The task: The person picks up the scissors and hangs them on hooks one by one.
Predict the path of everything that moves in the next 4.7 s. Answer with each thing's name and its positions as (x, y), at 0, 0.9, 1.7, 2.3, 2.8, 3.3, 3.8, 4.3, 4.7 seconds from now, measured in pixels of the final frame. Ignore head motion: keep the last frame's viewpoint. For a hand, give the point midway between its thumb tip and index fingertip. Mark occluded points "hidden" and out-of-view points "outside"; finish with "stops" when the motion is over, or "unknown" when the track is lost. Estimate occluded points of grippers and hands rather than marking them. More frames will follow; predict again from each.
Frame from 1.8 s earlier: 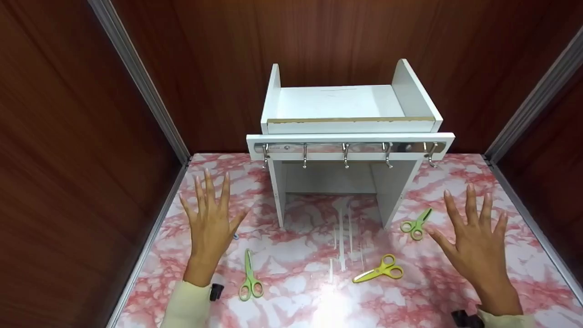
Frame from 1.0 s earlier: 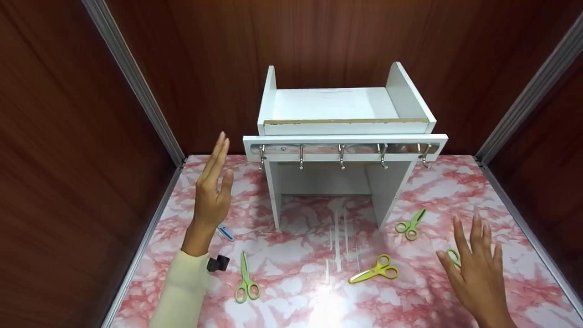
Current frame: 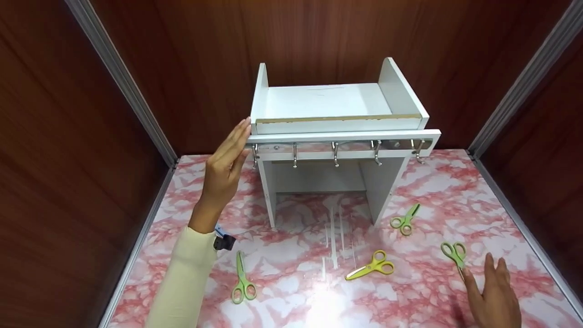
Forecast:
green scissors: (456, 258) (456, 258) (458, 259) (459, 259) (456, 259) (457, 260) (455, 260) (452, 253) (449, 247)
right hand: (483, 257) (471, 266) (465, 272) (466, 273) (470, 274) (468, 279) (467, 279) (464, 271) (459, 266)

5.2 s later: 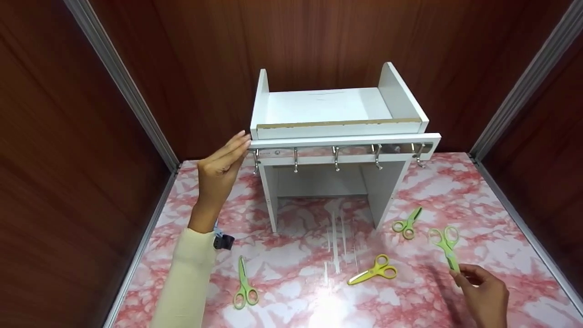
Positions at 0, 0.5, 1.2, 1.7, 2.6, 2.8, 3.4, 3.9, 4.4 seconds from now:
green scissors: (447, 247) (442, 240) (437, 234) (433, 227) (429, 207) (429, 203) (425, 196) (421, 190) (419, 187)
right hand: (457, 265) (452, 259) (448, 252) (443, 246) (439, 227) (439, 223) (436, 215) (432, 209) (430, 205)

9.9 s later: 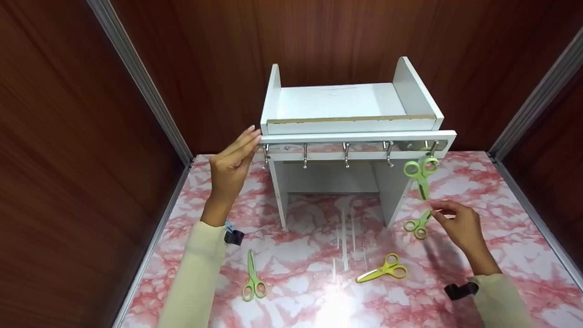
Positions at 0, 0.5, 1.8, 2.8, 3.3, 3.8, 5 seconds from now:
right hand: (435, 204) (436, 207) (431, 217) (444, 225) (444, 227) (444, 235) (446, 235)

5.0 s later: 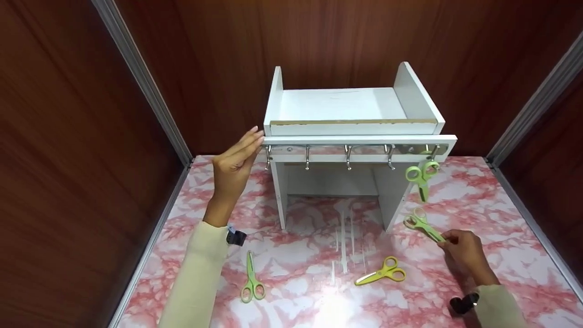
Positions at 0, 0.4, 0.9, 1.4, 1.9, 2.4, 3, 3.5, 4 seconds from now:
green scissors: (424, 227) (425, 226) (425, 227) (424, 228) (421, 226) (418, 228) (411, 228) (409, 225) (410, 223)
right hand: (444, 239) (445, 240) (447, 239) (443, 241) (440, 242) (438, 244) (431, 244) stops

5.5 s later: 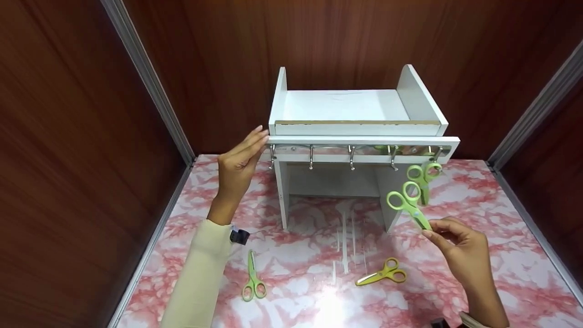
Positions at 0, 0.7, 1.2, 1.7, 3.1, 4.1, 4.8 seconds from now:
green scissors: (409, 207) (408, 201) (405, 197) (401, 193) (395, 189) stops
right hand: (430, 225) (428, 219) (424, 216) (419, 212) (412, 206) stops

